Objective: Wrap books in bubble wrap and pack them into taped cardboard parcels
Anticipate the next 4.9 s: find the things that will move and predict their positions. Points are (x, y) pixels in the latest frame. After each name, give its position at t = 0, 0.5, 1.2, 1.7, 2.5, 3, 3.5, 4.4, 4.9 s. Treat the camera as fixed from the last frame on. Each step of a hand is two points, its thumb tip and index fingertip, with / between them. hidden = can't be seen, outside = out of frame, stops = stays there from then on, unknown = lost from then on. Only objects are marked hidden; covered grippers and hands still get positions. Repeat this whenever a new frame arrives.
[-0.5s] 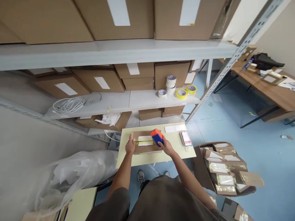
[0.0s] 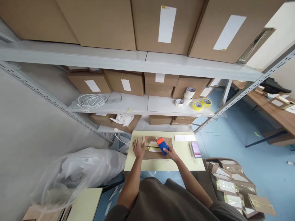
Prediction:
small cardboard parcel box: (154, 147) (155, 147) (155, 147) (156, 148) (163, 149) (156, 147) (137, 147) (169, 149) (156, 144)
orange and blue tape dispenser: (163, 145) (158, 148) (164, 145) (165, 148) (169, 149) (183, 149) (139, 142) (191, 151) (167, 145)
left hand: (144, 142)/(139, 137) (151, 139)/(152, 142) (134, 143)/(137, 146) (140, 145)/(140, 145) (151, 144)/(149, 145) (143, 143)/(143, 144) (130, 139)/(130, 138) (162, 140)/(160, 139) (142, 137)/(142, 137)
right hand: (163, 148)/(164, 149) (158, 149)/(161, 151) (165, 149)/(170, 149) (166, 148)/(170, 150) (170, 148)/(174, 149) (183, 148)/(189, 151) (138, 142)/(144, 142) (190, 151)/(196, 152) (167, 144)/(172, 147)

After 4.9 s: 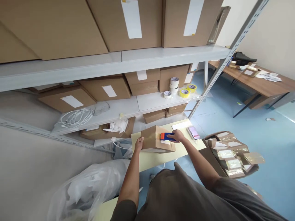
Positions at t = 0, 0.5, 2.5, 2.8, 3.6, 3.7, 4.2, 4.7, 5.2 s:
small cardboard parcel box: (157, 139) (153, 143) (155, 139) (156, 139) (155, 138) (155, 137) (152, 134) stops
orange and blue tape dispenser: (167, 136) (151, 141) (170, 134) (178, 135) (180, 140) stops
left hand: (142, 137)/(142, 137) (142, 139)/(142, 141) (146, 135)/(144, 136) (147, 135)/(144, 135) (147, 134)/(144, 135) (147, 134)/(145, 134) (150, 144)/(145, 141) (148, 148)/(145, 145) (150, 145)/(144, 140)
right hand: (167, 136)/(172, 137) (149, 141)/(153, 139) (170, 134)/(175, 134) (177, 134)/(181, 132) (169, 135)/(167, 137) (163, 136)/(162, 136) (165, 137)/(162, 138) (162, 141)/(162, 145) (165, 140)/(165, 139)

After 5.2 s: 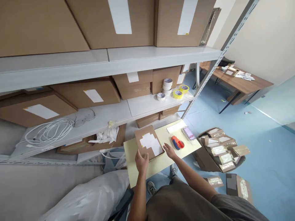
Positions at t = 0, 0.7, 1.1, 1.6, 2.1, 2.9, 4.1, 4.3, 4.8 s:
white adhesive label: (171, 130) (174, 126) (171, 128) (172, 125) (176, 123) (179, 121) (164, 126) (167, 125) (167, 125)
white adhesive label: (179, 126) (180, 124) (177, 126) (176, 124) (179, 123) (183, 121) (171, 128) stops
left hand: (147, 153)/(140, 149) (173, 129)/(172, 127) (169, 134)/(171, 130) (171, 127)/(170, 123) (179, 123)/(177, 125) (178, 122)/(174, 120) (169, 129)/(166, 129) (171, 129)/(168, 129) (172, 128)/(168, 129)

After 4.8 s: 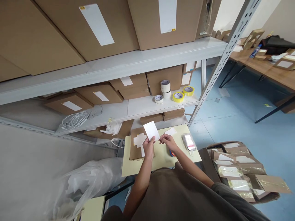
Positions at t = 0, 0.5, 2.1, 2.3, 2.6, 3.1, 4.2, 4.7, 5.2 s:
small cardboard parcel box: (140, 144) (140, 144) (140, 144) (140, 144) (140, 144) (140, 144) (140, 144) (140, 143) (128, 145)
white adhesive label: (152, 131) (157, 142) (91, 153) (89, 154) (111, 148) (130, 150) (136, 151) (136, 148) hidden
label backing paper: hidden hidden (110, 131) (104, 132) hidden hidden hidden hidden hidden
left hand: (154, 136)/(154, 135) (157, 138)/(159, 138) (87, 157)/(92, 157) (89, 159)/(92, 159) (112, 155)/(112, 156) (127, 155)/(126, 157) (132, 156)/(130, 156) (136, 152)/(136, 145) (121, 152)/(120, 147)
right hand: (160, 138)/(160, 140) (159, 139)/(159, 141) (111, 130)/(116, 130) (110, 134)/(116, 135) (115, 151)/(118, 154) (132, 154)/(136, 157) unknown

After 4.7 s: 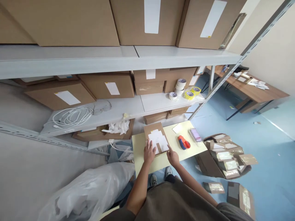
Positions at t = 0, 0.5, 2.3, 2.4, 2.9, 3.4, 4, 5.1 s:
small cardboard parcel box: (157, 139) (143, 142) outside outside (247, 202) stops
left hand: (155, 148)/(152, 141) (139, 150)/(133, 145) unknown
right hand: (167, 152)/(167, 146) (153, 146)/(153, 146) outside outside outside (254, 153)/(251, 147) (195, 136)/(194, 131) unknown

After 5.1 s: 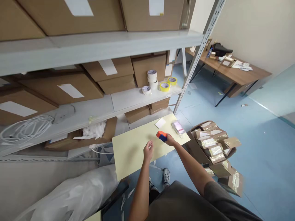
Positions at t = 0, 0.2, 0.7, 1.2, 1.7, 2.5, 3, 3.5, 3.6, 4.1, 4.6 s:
orange and blue tape dispenser: (159, 133) (157, 132) (145, 132) (146, 114) (135, 100) (138, 98) stops
left hand: (153, 142)/(153, 140) (143, 134)/(144, 131) (130, 130)/(134, 130) (132, 115)/(129, 110) (121, 124)/(107, 118) (115, 157)/(111, 150) outside outside outside outside outside

